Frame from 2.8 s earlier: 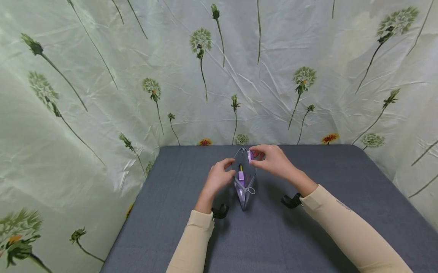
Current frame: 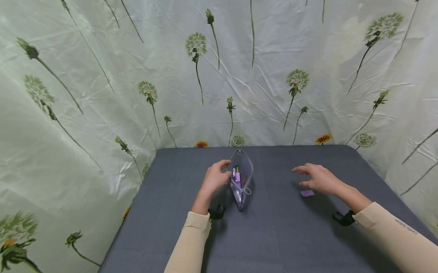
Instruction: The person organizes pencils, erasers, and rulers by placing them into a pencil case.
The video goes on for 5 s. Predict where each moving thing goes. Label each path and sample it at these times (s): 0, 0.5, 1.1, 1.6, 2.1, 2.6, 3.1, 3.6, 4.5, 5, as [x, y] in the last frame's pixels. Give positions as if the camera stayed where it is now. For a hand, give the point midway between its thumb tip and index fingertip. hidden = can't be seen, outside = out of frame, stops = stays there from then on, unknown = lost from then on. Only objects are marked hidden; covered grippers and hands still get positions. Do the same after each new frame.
purple eraser: [307, 193] [306, 193] [305, 194] [304, 193] [301, 189] [289, 182] [271, 177] [257, 171] [247, 167] [243, 168]
right hand: [295, 179] [299, 193] [300, 192] [302, 197] [299, 192] [287, 186] [267, 178] [253, 172] [242, 170] [239, 170]

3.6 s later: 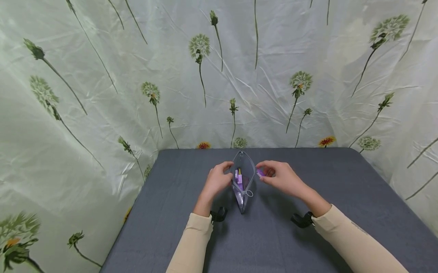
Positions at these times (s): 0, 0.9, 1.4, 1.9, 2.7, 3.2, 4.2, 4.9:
clear mesh zip pencil case: [243, 184] [243, 184] [243, 184] [243, 184] [244, 184] [245, 184] [252, 187] [258, 189]
purple eraser: [260, 173] [250, 169] [246, 169] [242, 186] [242, 186] hidden hidden hidden
left hand: [231, 169] [232, 169] [232, 169] [232, 169] [233, 170] [235, 171] [247, 174] [262, 185]
right hand: [256, 174] [245, 172] [241, 172] [241, 169] [249, 168] [256, 168] [277, 174] [286, 181]

